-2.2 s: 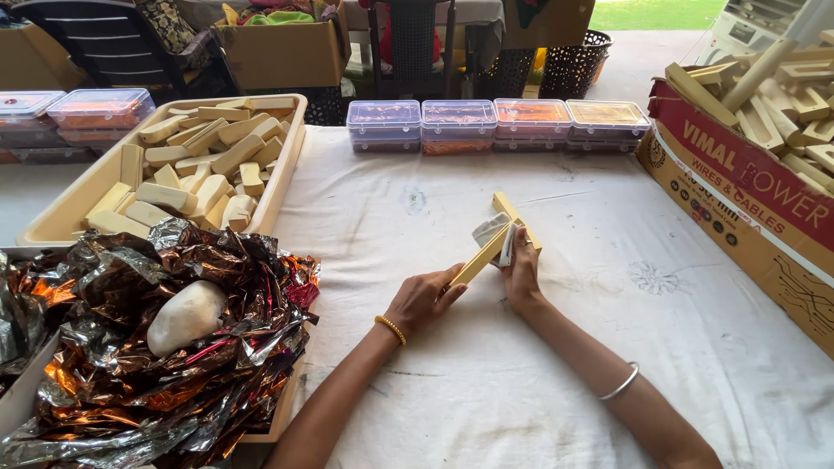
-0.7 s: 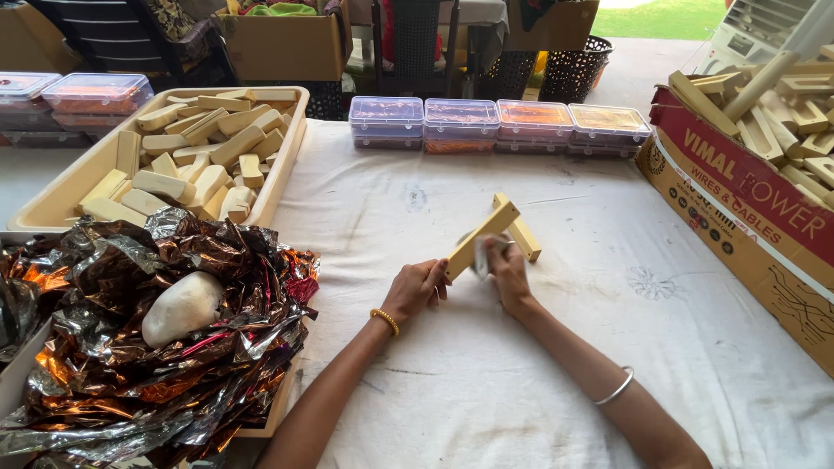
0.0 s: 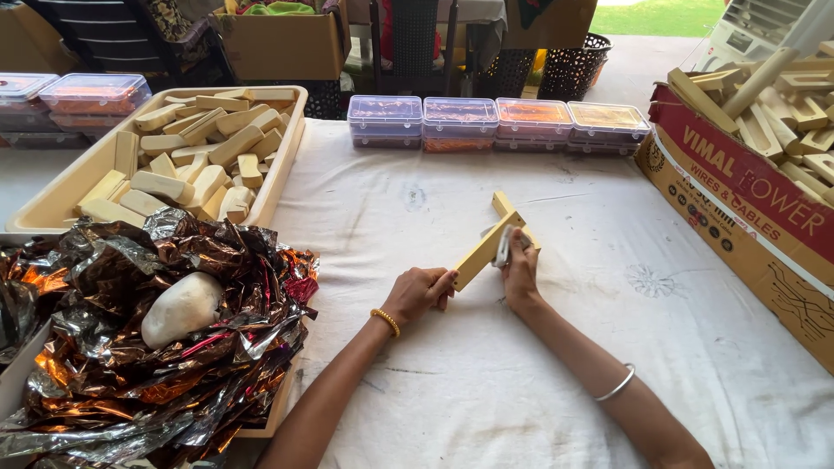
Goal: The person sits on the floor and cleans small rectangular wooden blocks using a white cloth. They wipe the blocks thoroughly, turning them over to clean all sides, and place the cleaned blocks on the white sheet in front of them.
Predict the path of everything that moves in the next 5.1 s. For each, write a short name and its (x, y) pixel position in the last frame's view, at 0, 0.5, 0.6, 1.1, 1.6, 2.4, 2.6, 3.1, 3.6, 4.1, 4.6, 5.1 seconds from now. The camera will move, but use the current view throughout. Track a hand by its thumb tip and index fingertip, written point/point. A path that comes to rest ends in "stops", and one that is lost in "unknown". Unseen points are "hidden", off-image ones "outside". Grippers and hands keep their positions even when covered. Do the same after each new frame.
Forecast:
grooved wooden block: (483, 251) (476, 230) (460, 240) (431, 257) (425, 246) (450, 247) (452, 253) (447, 256) (389, 236) (383, 251) stops
grooved wooden block: (519, 223) (519, 223) (519, 223) (519, 223) (519, 223) (519, 223) (519, 223) (519, 223) (519, 223) (459, 258) stops
small white cloth: (503, 245) (475, 263) (476, 262) (459, 258) (470, 253) (496, 231) (494, 235) (489, 238) (556, 211) (497, 264) (474, 259) (486, 261)
left hand: (455, 272)/(450, 297) (438, 257)/(413, 225) (436, 255)/(405, 218) (439, 259)/(435, 247) (414, 241)/(416, 234) (436, 257)/(436, 242) (436, 255)/(438, 248) (438, 258)/(433, 252) (392, 247)/(363, 229) (431, 260)/(416, 238) (434, 280)/(424, 254) (442, 281)/(433, 263)
right hand: (518, 230)/(505, 238) (459, 257)/(477, 241) (458, 258)/(476, 241) (453, 265)/(456, 249) (459, 259)/(462, 248) (489, 238)/(489, 229) (492, 236)/(485, 241) (487, 239)/(484, 232) (556, 208)/(563, 198) (494, 280)/(484, 252) (481, 265)/(463, 252) (492, 259)/(485, 258)

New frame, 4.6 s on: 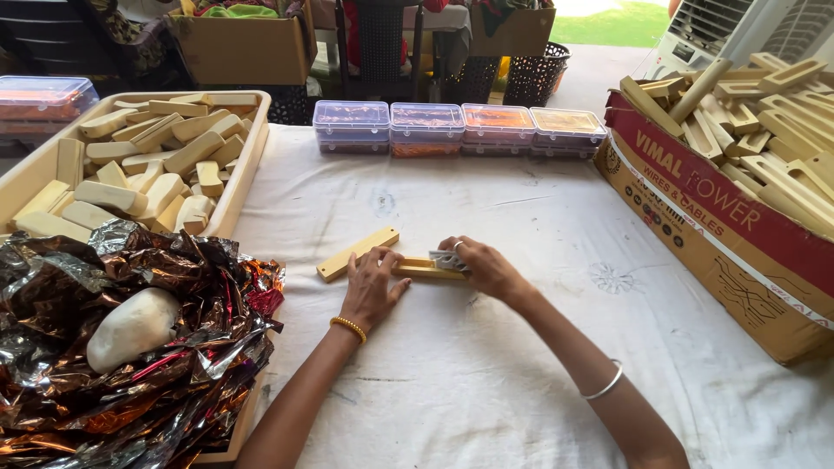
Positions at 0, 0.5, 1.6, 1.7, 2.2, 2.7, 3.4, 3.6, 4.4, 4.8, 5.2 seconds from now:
grooved wooden block: (429, 268) (435, 266) (441, 268) (441, 269) (440, 268) (449, 264) (443, 269) (442, 270) (437, 273) (433, 272) (459, 266)
small white cloth: (448, 261) (460, 262) (470, 263) (465, 266) (453, 276) (433, 277) (465, 268) (458, 264) (476, 266) (450, 268) (422, 272)
left hand: (409, 283)/(399, 258) (418, 283)/(408, 266) (424, 290)/(410, 266) (424, 291)/(411, 267) (425, 291)/(413, 266) (422, 286)/(412, 263) (425, 292)/(413, 265) (424, 292)/(415, 267) (424, 294)/(409, 270) (425, 292)/(412, 268) (420, 288)/(404, 271)
right hand: (456, 266)/(438, 254) (466, 260)/(459, 260) (484, 263)/(475, 257) (480, 267)/(472, 258) (462, 287)/(449, 274) (433, 293)/(435, 281) (460, 273)/(468, 268) (455, 281)/(469, 272) (439, 267)/(436, 266) (453, 271)/(441, 259) (421, 284)/(413, 259)

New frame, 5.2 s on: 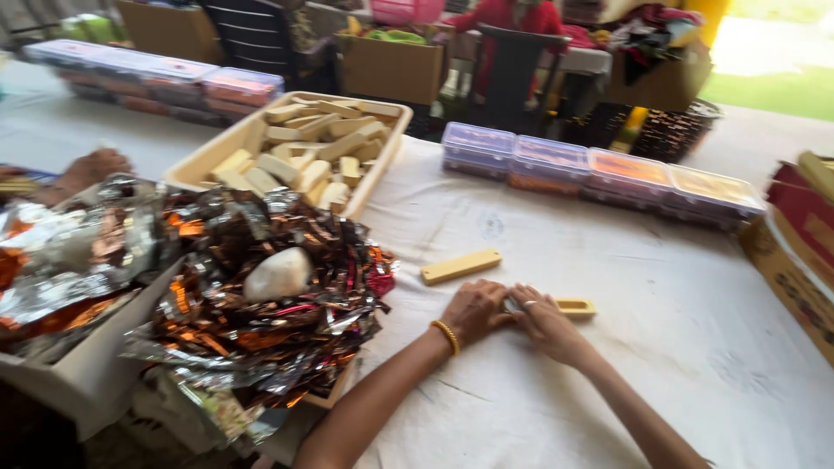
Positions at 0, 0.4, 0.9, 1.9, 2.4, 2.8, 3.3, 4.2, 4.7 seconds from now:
grooved wooden block: (563, 307) (530, 304) (551, 307) (539, 306) (556, 318) stops
small white cloth: (520, 304) (545, 297) (532, 299) (557, 308) (530, 304) (557, 312) (552, 313) (547, 310) (544, 307)
left hand: (516, 318)/(503, 297) (518, 319)/(500, 303) (519, 319)/(505, 299) (519, 314)/(511, 289) (526, 322)/(524, 295) (525, 327)/(526, 300) (525, 326)/(526, 301) (524, 333)/(522, 309) (524, 329)/(520, 309)
right hand: (516, 314)/(513, 288) (555, 297)/(548, 288) (537, 302)/(540, 287) (560, 313)/(555, 302) (555, 312)/(550, 309) (578, 322)/(578, 324) stops

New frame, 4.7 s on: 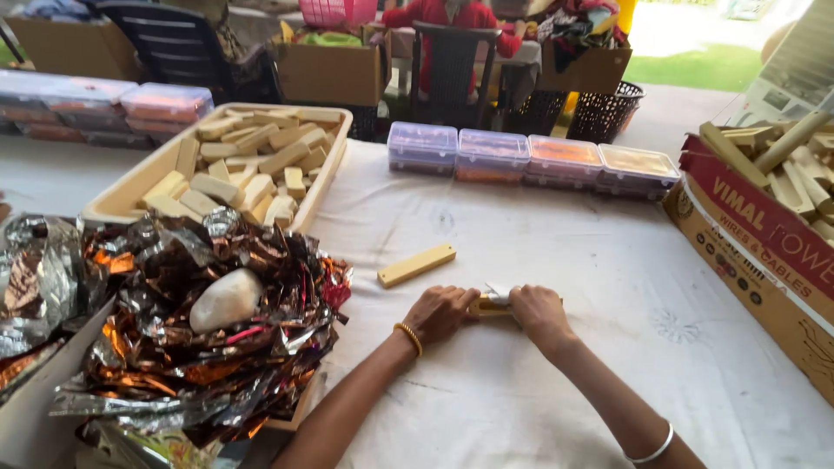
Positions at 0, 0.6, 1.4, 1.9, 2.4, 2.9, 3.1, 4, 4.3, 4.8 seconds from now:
grooved wooden block: (504, 306) (506, 305) (505, 307) (505, 307) (506, 306) (507, 306) (507, 306) (509, 302) (513, 306) (502, 286)
small white cloth: (496, 296) (494, 295) (496, 294) (496, 294) (498, 293) (498, 293) (498, 294) (502, 290) (487, 293) (523, 285)
left hand: (480, 319)/(474, 300) (480, 320)/(474, 297) (479, 320)/(474, 296) (480, 320)/(473, 298) (482, 320)/(475, 297) (483, 319)/(476, 296) (483, 319)/(475, 296) (484, 318)/(477, 292) (485, 317)/(479, 290) (482, 297)/(469, 275)
right hand: (525, 306)/(525, 307) (524, 304)/(522, 304) (524, 306)/(523, 305) (525, 307)/(525, 306) (527, 306)/(526, 306) (526, 307)/(525, 307) (526, 306)/(526, 307) (525, 306)/(527, 305) (517, 302)/(511, 292) (534, 289)/(532, 285)

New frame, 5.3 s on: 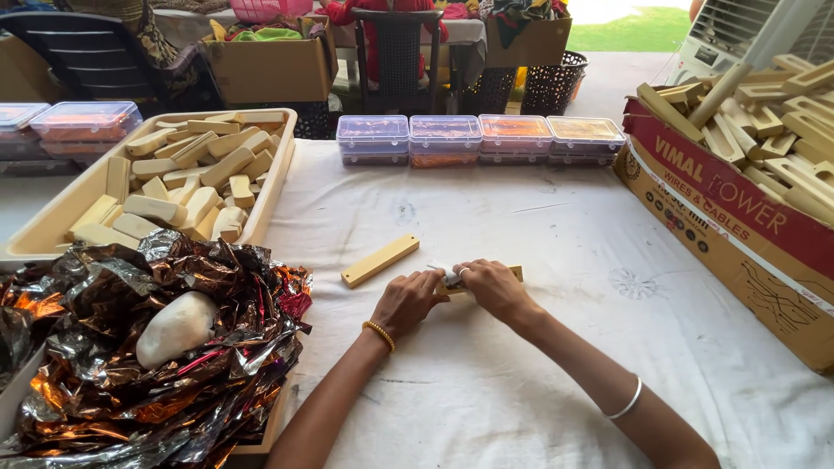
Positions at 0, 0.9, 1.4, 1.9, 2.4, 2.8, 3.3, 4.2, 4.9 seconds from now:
small white cloth: (451, 278) (452, 278) (476, 274) (490, 268) (446, 287) (479, 266) (461, 277) (486, 265) (460, 273)
left hand: (449, 301)/(440, 275) (447, 302)/(439, 279) (448, 303)/(440, 279) (448, 303)/(437, 283) (448, 299)/(442, 272) (449, 303)/(441, 275) (449, 304)/(443, 275) (444, 294)/(441, 272) (447, 300)/(439, 258)
right hand: (462, 279)/(457, 266) (473, 282)/(465, 270) (504, 285)/(506, 282) (511, 271)/(512, 272) (459, 289)/(454, 277) (504, 266)/(508, 267) (483, 272)/(472, 268) (501, 267)/(504, 263) (482, 264)/(480, 261)

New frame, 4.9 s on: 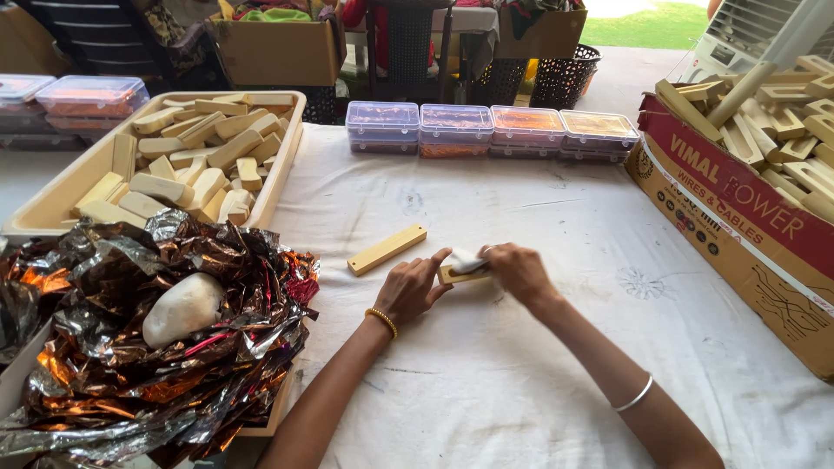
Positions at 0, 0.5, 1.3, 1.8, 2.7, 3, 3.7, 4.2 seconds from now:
small white cloth: (467, 262) (444, 267) (464, 276) (497, 253) (482, 281) (499, 276) (474, 281) (509, 274)
left hand: (453, 288)/(446, 246) (450, 282)/(438, 255) (448, 287)/(442, 262) (451, 294)/(444, 266) stops
right hand: (489, 254)/(487, 251) (454, 273)/(454, 266) (454, 302)/(457, 272) (472, 277)/(493, 266) (471, 275)/(473, 270) (481, 265)/(490, 263) (461, 278)/(472, 275) (481, 264)/(506, 274)

